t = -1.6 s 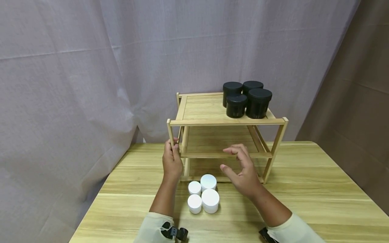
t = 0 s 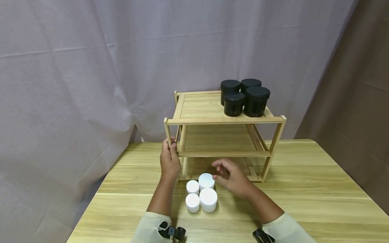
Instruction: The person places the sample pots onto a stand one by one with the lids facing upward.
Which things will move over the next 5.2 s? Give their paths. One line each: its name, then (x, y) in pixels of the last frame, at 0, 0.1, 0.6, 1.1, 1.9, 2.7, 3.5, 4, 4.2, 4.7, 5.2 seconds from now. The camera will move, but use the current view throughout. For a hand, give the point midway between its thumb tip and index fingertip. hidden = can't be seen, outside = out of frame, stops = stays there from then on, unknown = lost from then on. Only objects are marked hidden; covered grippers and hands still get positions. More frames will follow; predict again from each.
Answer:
large white lidded pot: (207, 182) (207, 182) (207, 182) (207, 182) (207, 182) (208, 183) (208, 182) (211, 183) (214, 183) (219, 186) (227, 186)
right hand: (218, 172) (218, 172) (218, 177) (216, 178) (214, 179) (215, 181) (214, 180) (216, 181) (219, 181) (224, 183) (233, 186)

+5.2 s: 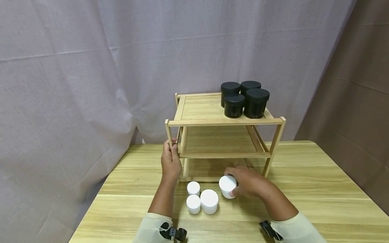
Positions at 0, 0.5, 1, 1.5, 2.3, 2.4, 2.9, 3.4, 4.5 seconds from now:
large white lidded pot: (228, 187) (228, 185) (226, 182) (224, 177) (222, 168) (221, 169) (221, 171) (221, 171) (219, 154)
right hand: (234, 187) (233, 183) (230, 181) (228, 175) (226, 166) (226, 166) (225, 168) (226, 171) (224, 152)

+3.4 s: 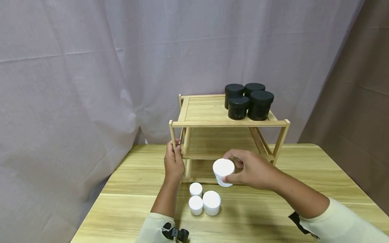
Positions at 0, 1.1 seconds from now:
large white lidded pot: (224, 172) (223, 156)
right hand: (229, 172) (228, 154)

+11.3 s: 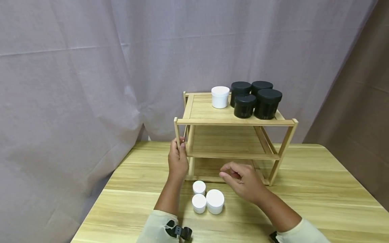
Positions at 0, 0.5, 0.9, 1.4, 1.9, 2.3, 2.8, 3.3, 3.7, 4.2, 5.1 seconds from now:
right hand: (226, 174) (225, 182) (223, 185) (221, 189) (221, 195) (221, 196) (221, 200) (222, 201) (222, 199) (223, 198) (224, 195)

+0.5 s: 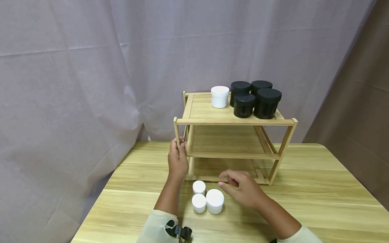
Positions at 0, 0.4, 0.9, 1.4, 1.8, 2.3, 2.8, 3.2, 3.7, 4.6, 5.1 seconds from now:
right hand: (225, 182) (223, 185) (221, 189) (221, 194) (221, 196) (220, 200) (221, 201) (221, 198) (223, 198) (224, 195) (226, 192)

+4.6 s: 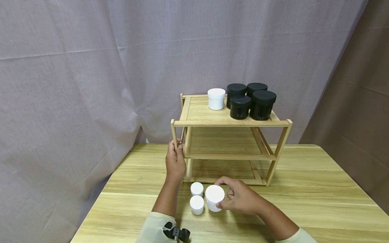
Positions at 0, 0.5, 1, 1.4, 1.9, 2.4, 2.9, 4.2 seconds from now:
large white lidded pot: (215, 198) (217, 196) (220, 193) (224, 190) (225, 188) (225, 187) (224, 184) (223, 163)
right hand: (221, 196) (223, 193) (226, 190) (229, 187) (231, 186) (232, 184) (230, 181) (229, 161)

